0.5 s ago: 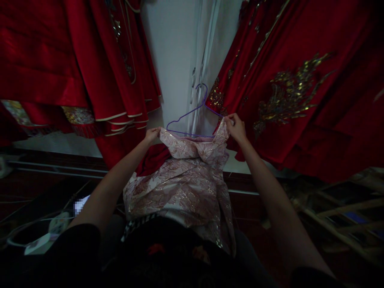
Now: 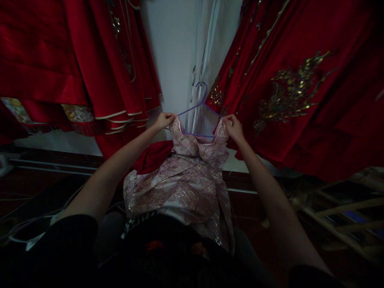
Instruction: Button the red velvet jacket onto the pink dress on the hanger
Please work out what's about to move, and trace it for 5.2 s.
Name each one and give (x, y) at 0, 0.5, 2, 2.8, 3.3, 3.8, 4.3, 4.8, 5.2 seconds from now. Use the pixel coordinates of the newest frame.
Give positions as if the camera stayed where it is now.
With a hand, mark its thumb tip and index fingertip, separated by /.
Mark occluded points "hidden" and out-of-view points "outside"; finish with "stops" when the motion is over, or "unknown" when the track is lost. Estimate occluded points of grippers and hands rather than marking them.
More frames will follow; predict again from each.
pink brocade dress: (183, 187) (182, 187) (192, 160) (189, 165) stops
red velvet jacket: (154, 157) (152, 156) (200, 94) (180, 103) (187, 107) (200, 109) (198, 109) (200, 119) (200, 120)
left hand: (176, 116)/(176, 118) (154, 147)/(152, 145) (189, 106)/(186, 109) (185, 114)/(184, 115) (186, 115)/(186, 118) (188, 118)/(187, 119) (193, 132)/(193, 130) (191, 137)/(187, 133) (191, 139)/(193, 136)
right hand: (225, 118)/(224, 120) (224, 118)/(224, 121) (195, 116)/(194, 120) unknown

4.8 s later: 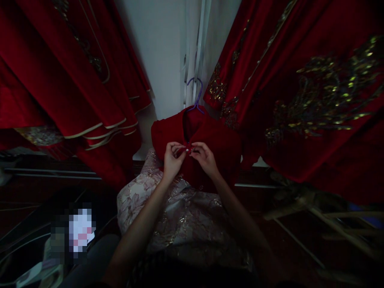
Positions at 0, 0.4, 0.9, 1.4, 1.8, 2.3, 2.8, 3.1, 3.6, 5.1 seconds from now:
left hand: (186, 151)/(181, 146) (187, 154)/(189, 150) (194, 153)/(193, 153) (197, 154)/(197, 155) (199, 157)/(205, 151) (183, 169)/(183, 164) (208, 176)/(209, 173) (204, 178)/(206, 175) (178, 163)/(176, 157) (178, 154)/(174, 151)
right hand: (191, 153)/(193, 145) (195, 150)/(192, 145) (197, 151)/(194, 142) (199, 151)/(196, 144) (196, 162)/(206, 146) (225, 164)/(223, 158) (222, 173)/(225, 168) (189, 173)/(190, 166) (184, 159)/(183, 154) (196, 154)/(194, 153)

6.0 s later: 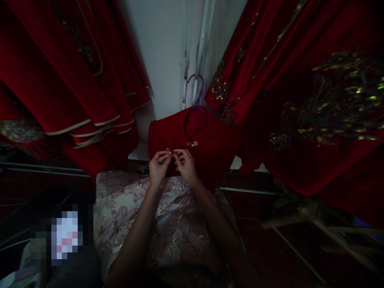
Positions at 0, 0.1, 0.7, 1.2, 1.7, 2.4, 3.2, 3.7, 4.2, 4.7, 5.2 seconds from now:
left hand: (171, 156)/(169, 153) (171, 155)/(169, 153) (170, 156)/(170, 154) (182, 175)/(182, 169) (177, 172)/(175, 168) (179, 176)/(178, 173) (179, 177)/(177, 172) (175, 178)/(174, 174) (180, 177)/(179, 173) stops
right hand: (177, 156)/(174, 151) (177, 155)/(174, 151) (175, 153)/(173, 151) (194, 169)/(190, 166) (188, 179)/(190, 177) (192, 168)/(194, 167) (182, 174)/(181, 171) (188, 176)/(187, 173) (189, 177)/(189, 175) (189, 176)/(187, 172) (189, 175)/(186, 173)

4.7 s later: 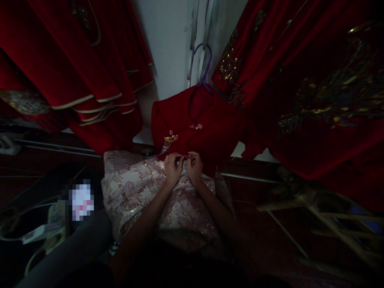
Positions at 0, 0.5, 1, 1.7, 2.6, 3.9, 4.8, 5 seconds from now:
red velvet jacket: (197, 128) (197, 129) (197, 128) (199, 127) (200, 127) (206, 132) (202, 130) (204, 120)
left hand: (183, 158)/(182, 157) (183, 158)/(182, 157) (182, 158)/(181, 156) (182, 149)/(182, 148) (176, 137)/(175, 137) (197, 127)/(202, 128) (184, 125)/(195, 110) (179, 121)/(179, 100)
right hand: (190, 157)/(189, 153) (191, 156)/(188, 154) (190, 157)/(187, 155) (197, 157)/(192, 160) (195, 158)/(192, 161) (200, 158)/(196, 163) unknown

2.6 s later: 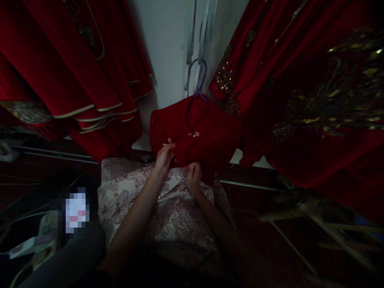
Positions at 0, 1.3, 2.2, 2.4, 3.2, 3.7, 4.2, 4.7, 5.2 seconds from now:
red velvet jacket: (195, 136) (198, 144) (194, 142) (197, 132) (189, 123) (138, 154) (143, 159) stops
left hand: (174, 145)/(173, 144) (194, 135)/(198, 136) (181, 133)/(192, 119) (176, 129)/(176, 110) (151, 112)/(152, 114) (151, 148)/(151, 146) (160, 111)/(162, 112) (151, 132)/(154, 134) (198, 143)/(198, 142)

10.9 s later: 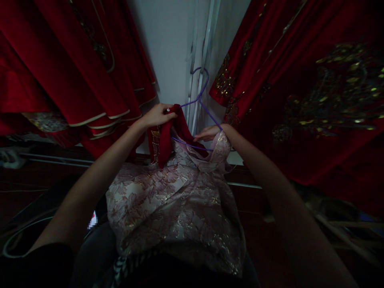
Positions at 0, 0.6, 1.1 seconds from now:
red velvet jacket: (173, 132) (184, 130) (189, 129)
left hand: (175, 116)/(176, 117) (173, 122)/(172, 121) (176, 127)/(174, 124)

